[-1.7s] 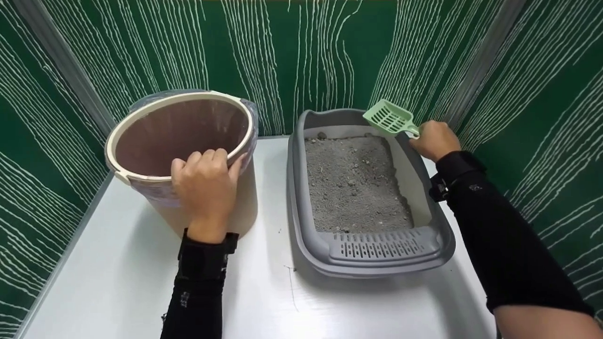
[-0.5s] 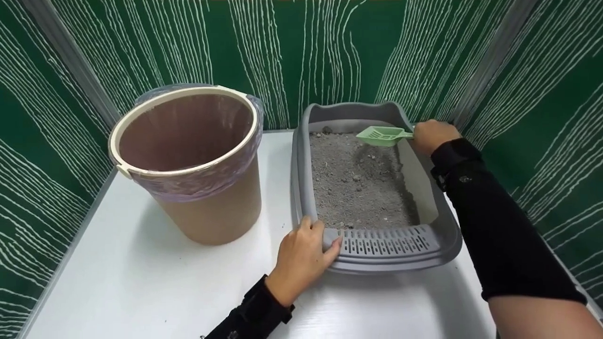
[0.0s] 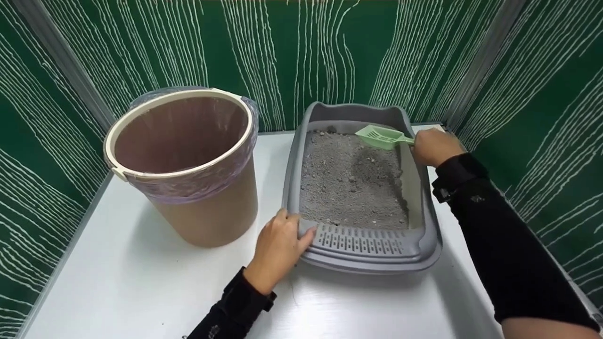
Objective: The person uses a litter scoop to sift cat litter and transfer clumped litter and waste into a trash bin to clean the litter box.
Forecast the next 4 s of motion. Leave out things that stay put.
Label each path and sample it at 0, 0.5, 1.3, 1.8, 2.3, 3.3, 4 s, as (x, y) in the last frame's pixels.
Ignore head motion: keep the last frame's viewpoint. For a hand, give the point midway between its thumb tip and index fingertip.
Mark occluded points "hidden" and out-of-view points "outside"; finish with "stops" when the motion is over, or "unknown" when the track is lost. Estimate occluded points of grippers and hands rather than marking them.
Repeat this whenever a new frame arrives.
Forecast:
green litter scoop: (382, 137) (381, 147) (377, 160) (393, 131) (397, 135) (398, 162) (407, 178)
gray litter box: (360, 187) (346, 186) (343, 187) (345, 185) (344, 186) (345, 179) (347, 193)
left hand: (319, 225) (291, 206) (275, 190) (359, 257) (348, 254) (283, 216) (282, 232)
right hand: (430, 147) (433, 160) (421, 177) (443, 135) (449, 143) (444, 182) (453, 203)

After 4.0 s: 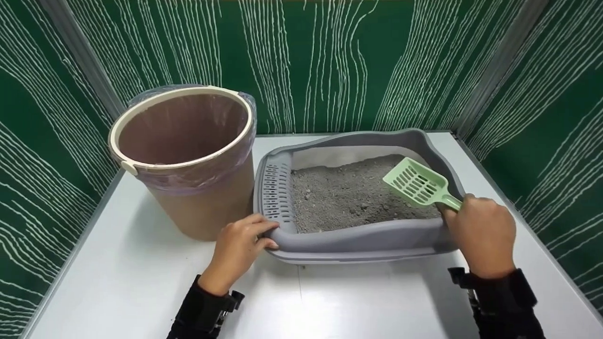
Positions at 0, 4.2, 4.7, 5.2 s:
green litter scoop: (418, 184) hidden (392, 160) (392, 159)
tan trash bin with liner: (188, 160) (179, 173) stops
left hand: (291, 233) (237, 175) stops

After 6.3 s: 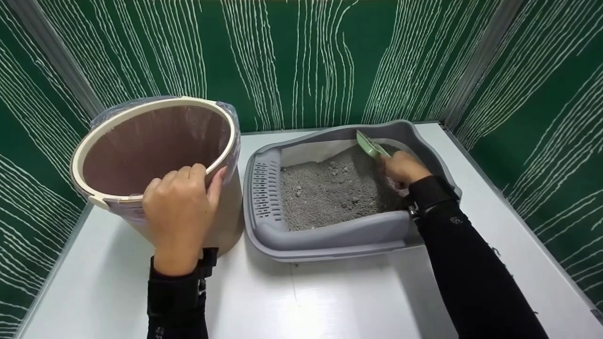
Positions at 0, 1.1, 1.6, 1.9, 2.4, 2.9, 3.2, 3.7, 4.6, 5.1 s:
green litter scoop: (372, 147) (375, 150) (372, 151) (371, 150) (368, 152) (361, 159) (341, 158) (286, 113) (200, 124) (189, 129)
right hand: (396, 163) (399, 163) (396, 166) (397, 163) (393, 164) (389, 171) (372, 168) (324, 123) (256, 124) (246, 124)

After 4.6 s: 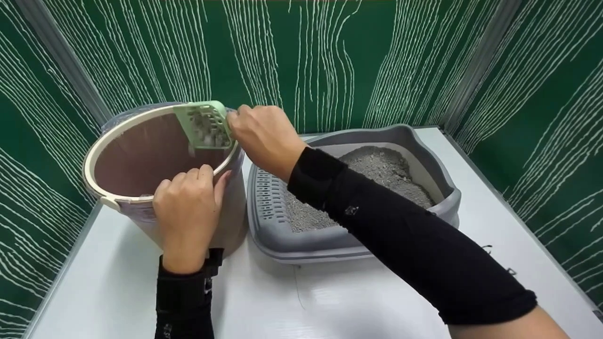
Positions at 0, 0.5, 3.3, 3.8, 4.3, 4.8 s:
green litter scoop: (206, 126) (195, 130) hidden hidden hidden (384, 165)

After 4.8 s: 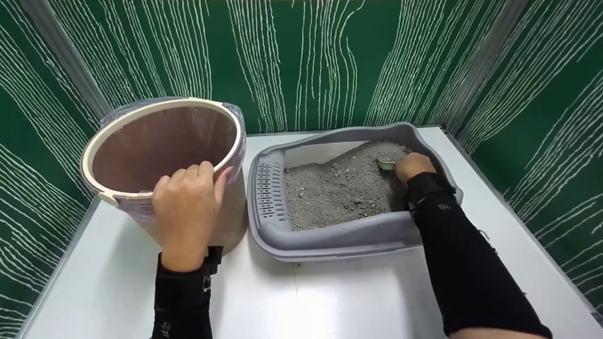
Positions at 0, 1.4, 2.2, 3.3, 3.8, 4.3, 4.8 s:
green litter scoop: (386, 164) (390, 148) (380, 146) (382, 150) (379, 146) (376, 153) (361, 153)
right hand: (414, 165) (407, 176) (399, 161) (403, 171) (397, 164) (396, 170) (386, 165)

